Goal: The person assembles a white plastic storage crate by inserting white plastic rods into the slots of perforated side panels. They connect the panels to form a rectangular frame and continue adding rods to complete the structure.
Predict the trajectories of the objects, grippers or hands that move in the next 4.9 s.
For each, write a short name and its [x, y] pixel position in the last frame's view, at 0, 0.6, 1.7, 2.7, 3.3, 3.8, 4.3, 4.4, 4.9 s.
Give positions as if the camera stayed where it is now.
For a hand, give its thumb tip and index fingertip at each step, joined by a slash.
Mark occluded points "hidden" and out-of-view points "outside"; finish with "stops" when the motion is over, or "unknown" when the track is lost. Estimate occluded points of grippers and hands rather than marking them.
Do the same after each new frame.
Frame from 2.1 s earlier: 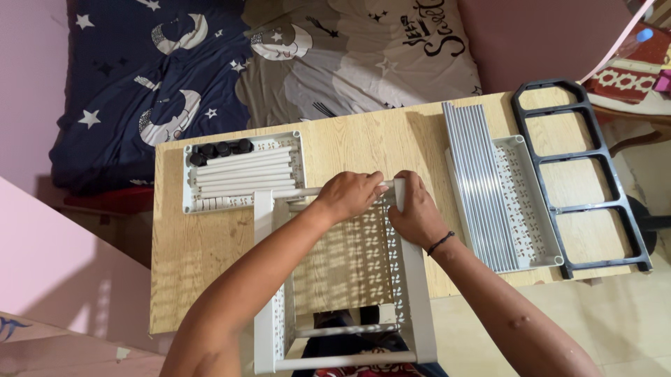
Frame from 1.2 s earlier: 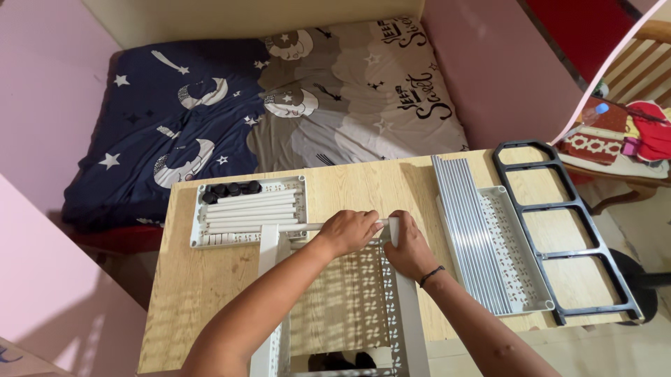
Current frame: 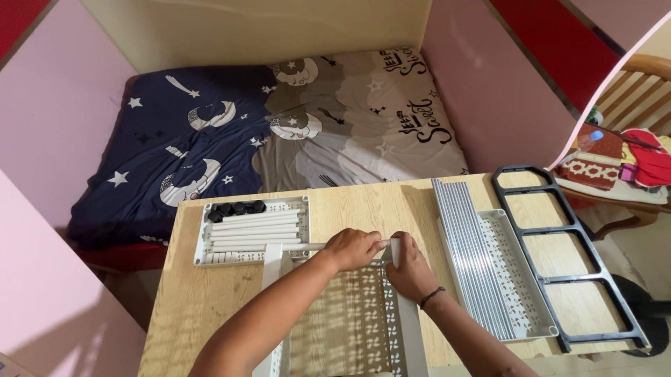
white plastic crate frame with rods and perforated panels: [341, 319] [345, 317] [346, 305] [345, 299] [347, 305] [346, 309] stops

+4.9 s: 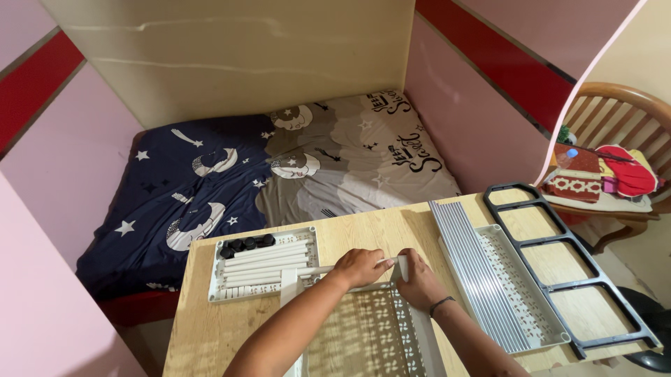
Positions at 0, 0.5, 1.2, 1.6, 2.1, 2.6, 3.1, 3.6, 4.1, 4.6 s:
white plastic crate frame with rods and perforated panels: [359, 330] [357, 332] [359, 335] [359, 335] [360, 332] [368, 347] stops

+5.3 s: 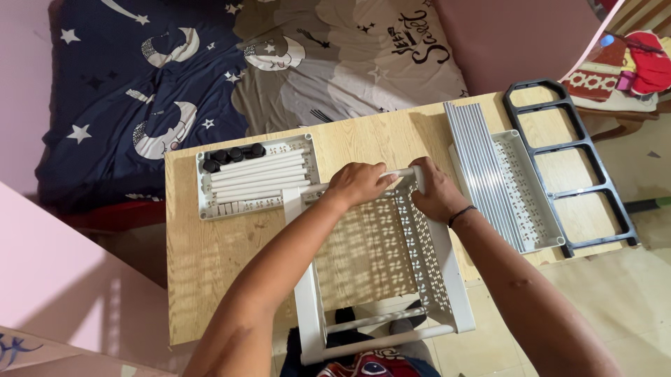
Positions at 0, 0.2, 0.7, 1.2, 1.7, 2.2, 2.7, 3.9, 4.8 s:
left hand: [395, 177]/[378, 179] [396, 177]/[384, 171] [397, 175]/[383, 180] [390, 184]/[379, 186] [305, 203]/[292, 187] stops
right hand: [417, 192]/[414, 165] [417, 192]/[414, 165] [417, 193]/[415, 165] [410, 195]/[404, 166] [401, 176]/[406, 163] [374, 185]/[379, 173] [371, 184]/[380, 175] [367, 184]/[389, 187] [324, 189]/[344, 193]

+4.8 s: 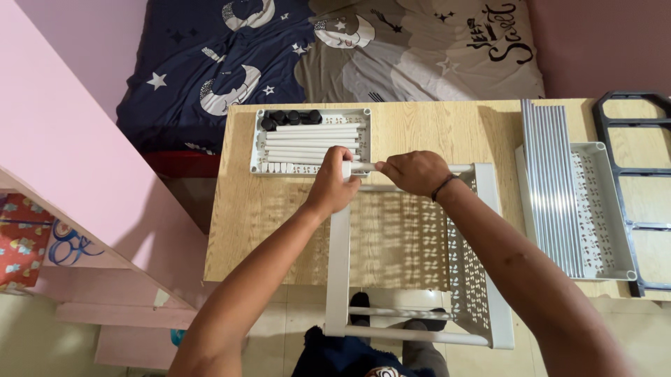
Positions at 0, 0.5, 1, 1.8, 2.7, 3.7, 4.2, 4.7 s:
right hand: [381, 165]/[398, 173] [370, 167]/[387, 169] [366, 167]/[381, 168] [362, 166]/[372, 169] [359, 164]/[368, 168] [359, 168]/[371, 174] [373, 169]/[383, 168] [369, 167]/[385, 175]

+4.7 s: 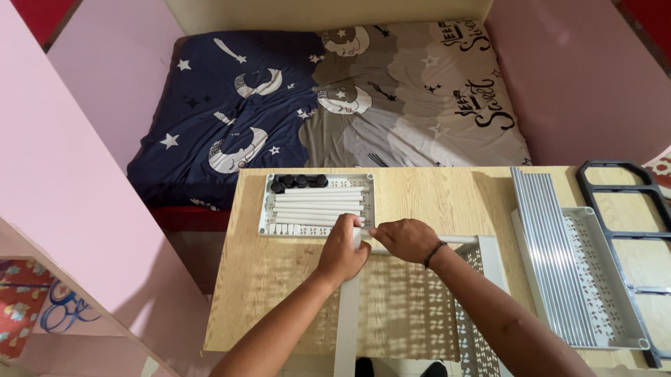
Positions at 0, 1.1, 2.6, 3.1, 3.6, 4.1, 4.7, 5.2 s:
white plastic crate frame with rods and perforated panels: [423, 317] [423, 320] [427, 318] [435, 330] [458, 291] [454, 297] [456, 303] [454, 282]
left hand: [364, 242]/[358, 223] [366, 243]/[357, 224] [368, 240]/[352, 218] [374, 244]/[360, 228] [376, 287]/[367, 261] [382, 336]/[373, 307] [424, 286]/[419, 256] [472, 234]/[463, 222]
right hand: [373, 232]/[388, 239] [369, 235]/[385, 241] [458, 256]/[482, 223] [498, 262]/[518, 236] [533, 300]/[581, 280] [551, 338]/[576, 326] [571, 286]/[558, 255] [551, 240]/[545, 220]

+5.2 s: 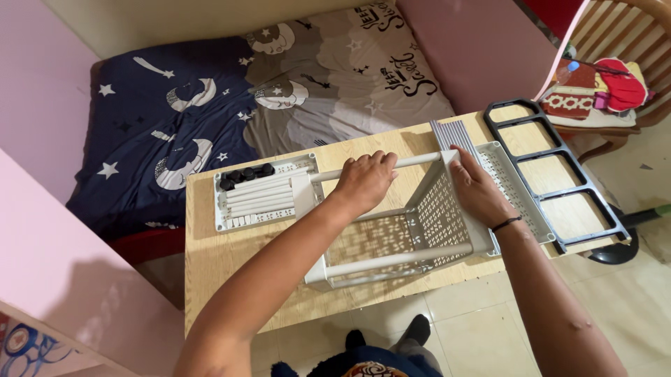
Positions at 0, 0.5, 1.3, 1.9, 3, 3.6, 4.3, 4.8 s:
left hand: [396, 175]/[387, 167] [404, 166]/[387, 169] [410, 165]/[391, 166] [412, 166]/[396, 157] [423, 162]/[401, 166] [425, 164]/[404, 165] [427, 158]/[400, 175] [423, 164]/[404, 160]
right hand: [453, 160]/[449, 146] [443, 165]/[446, 148] [437, 189]/[452, 155] stops

